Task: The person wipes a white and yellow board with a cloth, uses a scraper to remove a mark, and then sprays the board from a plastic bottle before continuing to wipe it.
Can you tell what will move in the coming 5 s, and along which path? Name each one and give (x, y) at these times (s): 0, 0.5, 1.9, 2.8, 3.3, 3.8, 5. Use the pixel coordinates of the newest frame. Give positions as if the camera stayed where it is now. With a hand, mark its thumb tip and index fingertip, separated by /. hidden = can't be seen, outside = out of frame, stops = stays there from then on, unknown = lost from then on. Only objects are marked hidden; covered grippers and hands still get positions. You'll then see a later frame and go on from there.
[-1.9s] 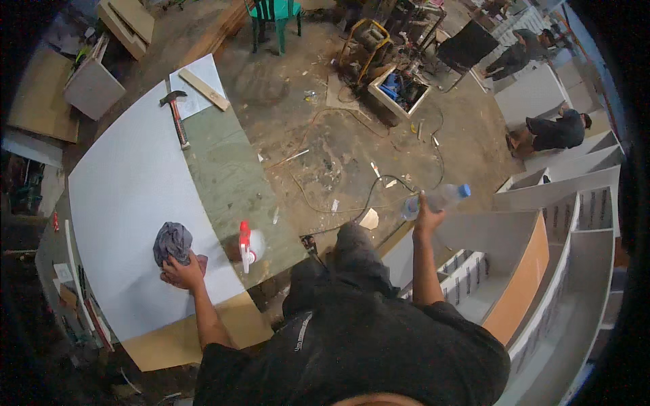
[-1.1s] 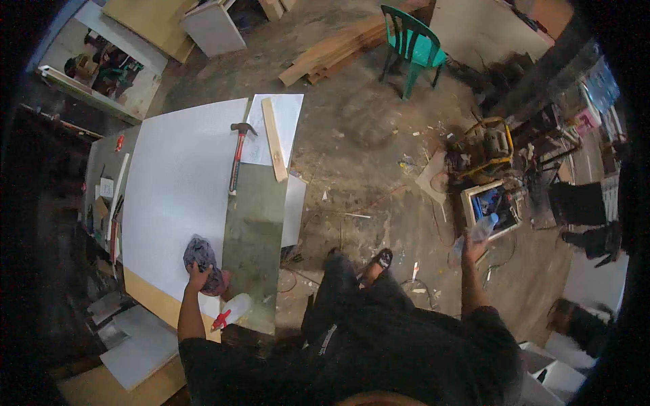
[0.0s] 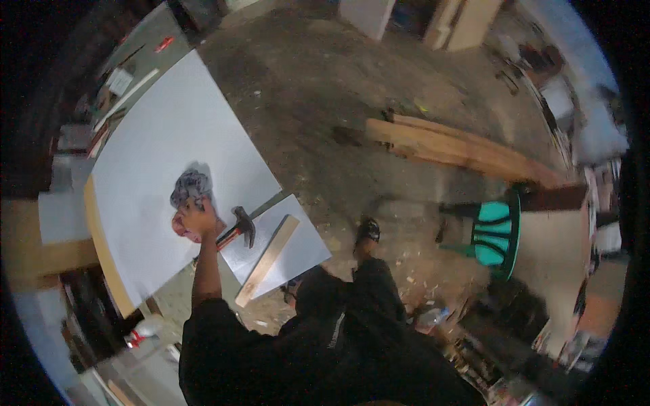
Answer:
grey and pink cloth: (191, 196) (208, 201) (218, 205) (201, 103) (268, 206) (256, 199) (186, 179)
clear plastic bottle with blue cap: (432, 319) (467, 154) (235, 86) (191, 41) (187, 64) (200, 146) (175, 35)
left hand: (203, 201)/(190, 200) (223, 205)/(203, 203) (231, 191)/(222, 207) (210, 99)/(203, 107) (267, 195)/(271, 210) (261, 188)/(262, 199) (184, 168)/(181, 181)
right hand: (415, 306)/(435, 307) (449, 153)/(464, 152) (246, 103)/(251, 108) (196, 46)/(193, 49) (193, 75)/(198, 81) (206, 157)/(208, 162) (176, 42)/(179, 35)

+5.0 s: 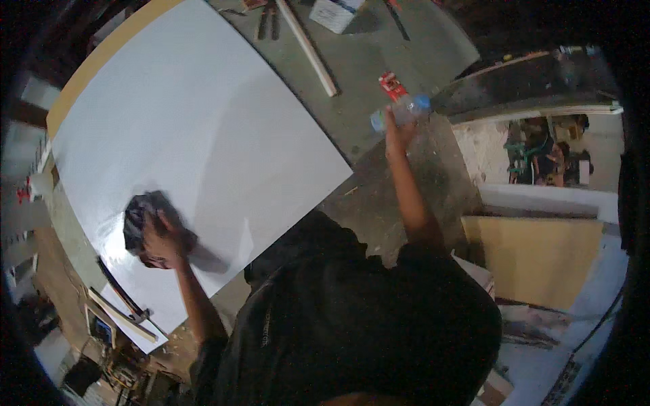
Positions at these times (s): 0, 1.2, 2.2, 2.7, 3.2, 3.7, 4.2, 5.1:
grey and pink cloth: (149, 225) (226, 219) (171, 295) (308, 175) (195, 279) (130, 256) (176, 264) (225, 211)
clear plastic bottle with blue cap: (400, 113) (400, 91) stops
left hand: (162, 210)/(148, 210) (214, 266)/(196, 260) (169, 305)/(165, 320) (163, 306)/(161, 320) (169, 306)/(166, 316) (178, 322)/(174, 319) (173, 320)/(164, 317) (164, 306)/(157, 312)
right hand: (388, 108)/(407, 103) (243, 250)/(215, 221) (191, 310)/(178, 303) (302, 197)/(303, 178) (214, 303)/(193, 291) (133, 269)/(117, 258) (188, 279)/(168, 266) (221, 225)/(227, 207)

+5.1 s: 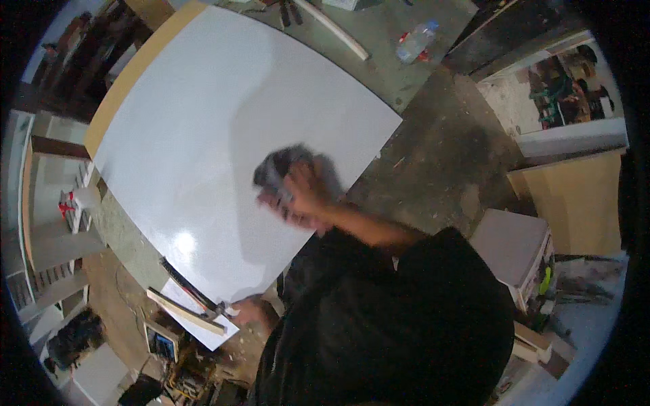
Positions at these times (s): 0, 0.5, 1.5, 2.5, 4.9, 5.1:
grey and pink cloth: (287, 182) (320, 144) (194, 170) (326, 101) (241, 104) (306, 57)
left hand: (234, 301)/(228, 309) (235, 307)/(232, 318) (288, 322)/(286, 327) (253, 327)/(255, 316) (249, 296)/(234, 311) (251, 303)/(243, 318)
right hand: (286, 196)/(288, 177) (310, 157)/(306, 136) (189, 182)/(186, 165) (321, 107)/(316, 82) (219, 127)/(218, 115) (297, 58)/(293, 48)

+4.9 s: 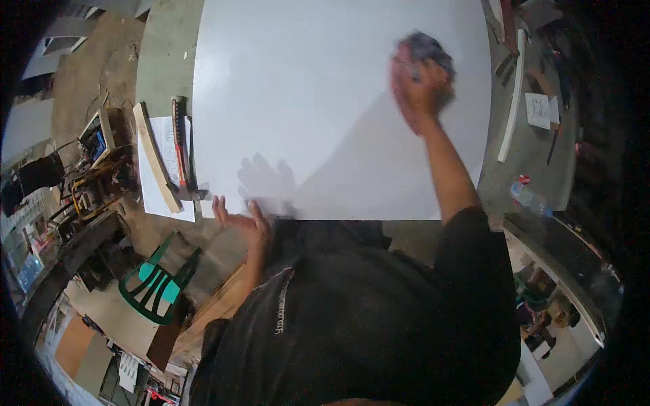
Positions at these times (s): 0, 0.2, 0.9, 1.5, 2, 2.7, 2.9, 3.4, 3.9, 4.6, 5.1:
grey and pink cloth: (420, 73) (482, 111) (211, 145) (459, 122) (227, 180) (466, 95) (396, 62) (274, 44) (465, 84) outside (483, 34)
left hand: (244, 209)/(215, 207) (232, 210)/(210, 214) (247, 258)/(246, 251) (274, 258)/(276, 258) (269, 255)/(272, 256) (252, 229)/(253, 227) (256, 249)/(257, 248) (249, 239)/(251, 238) (260, 247)/(262, 246) (251, 232)/(253, 234) (265, 250)/(267, 251)
right hand: (384, 59)/(395, 50) (477, 101)/(486, 97) (201, 167)/(206, 152) (461, 113)/(469, 111) (228, 214)/(218, 195) (460, 84)/(470, 87) (378, 56)/(391, 54) (260, 50)/(269, 46) (458, 70)/(470, 73) outside (473, 18)/(483, 23)

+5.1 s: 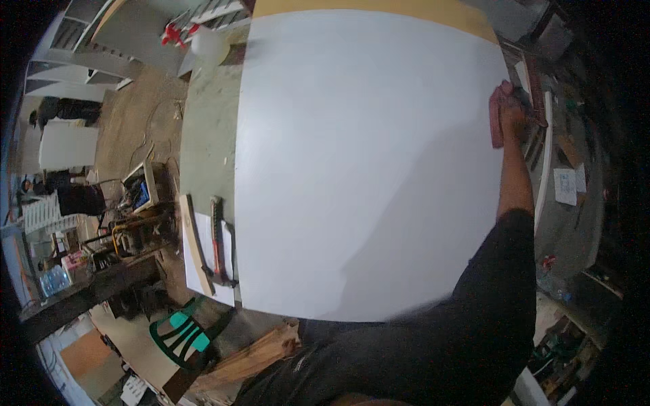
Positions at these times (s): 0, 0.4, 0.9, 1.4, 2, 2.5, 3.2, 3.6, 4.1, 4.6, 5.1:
grey and pink cloth: (509, 111) (358, 177) (411, 266) (466, 306) (391, 360) (362, 357) (372, 363) (351, 344) (337, 357) (250, 331) (310, 279)
clear plastic bottle with blue cap: (552, 286) (552, 286) (552, 286) (552, 286) (552, 286) (552, 286) (522, 278) (420, 361) (338, 357) (346, 347) (461, 353)
left hand: (296, 329)/(298, 328) (308, 321)/(309, 319) (326, 326)/(325, 323) (340, 331)/(338, 326) (392, 372)/(392, 355) (351, 363)/(354, 353) (361, 368)/(363, 358) (341, 347)/(346, 336) (326, 358)/(329, 349) (272, 331)/(248, 337) (345, 305)/(328, 273)
right hand: (498, 95)/(508, 96) (332, 188)/(345, 179) (398, 283)/(404, 271) (464, 308)/(471, 300) (399, 362)/(396, 352) (535, 267)/(554, 268) (514, 258)/(520, 238) (425, 326)/(422, 317) (338, 328)/(340, 317) (361, 328)/(364, 305) (457, 328)/(481, 320)

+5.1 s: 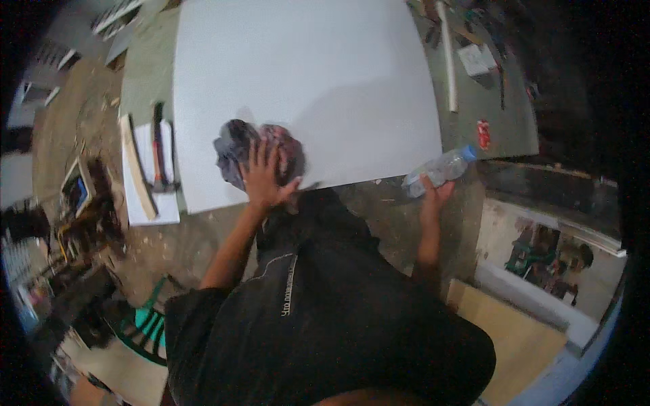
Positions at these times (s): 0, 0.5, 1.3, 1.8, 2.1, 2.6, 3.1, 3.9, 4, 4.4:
grey and pink cloth: (258, 154) (405, 152) (213, 202) (215, 165) (224, 164) (203, 81) (192, 35) (240, 164) (257, 157) (392, 143)
clear plastic bottle with blue cap: (439, 172) (480, 137) (475, 137) (481, 136) (482, 138) (483, 138) (484, 155) (482, 137) stops
left hand: (300, 178)/(275, 142) (416, 192)/(423, 167) (236, 203)/(213, 194) (228, 158)/(206, 160) (237, 148)/(209, 157) (220, 66)/(197, 75) (204, 22)/(182, 25) (250, 166)/(232, 155) (274, 163)/(255, 149) (408, 171)/(417, 140)
right hand: (423, 172)/(442, 162) (468, 134)/(486, 144) (453, 131)/(465, 140) (458, 128)/(469, 141) (460, 132)/(472, 142) (461, 134)/(475, 144) (462, 152)/(466, 161) (458, 131)/(474, 138) (454, 131)/(468, 140) (456, 125)/(471, 133)

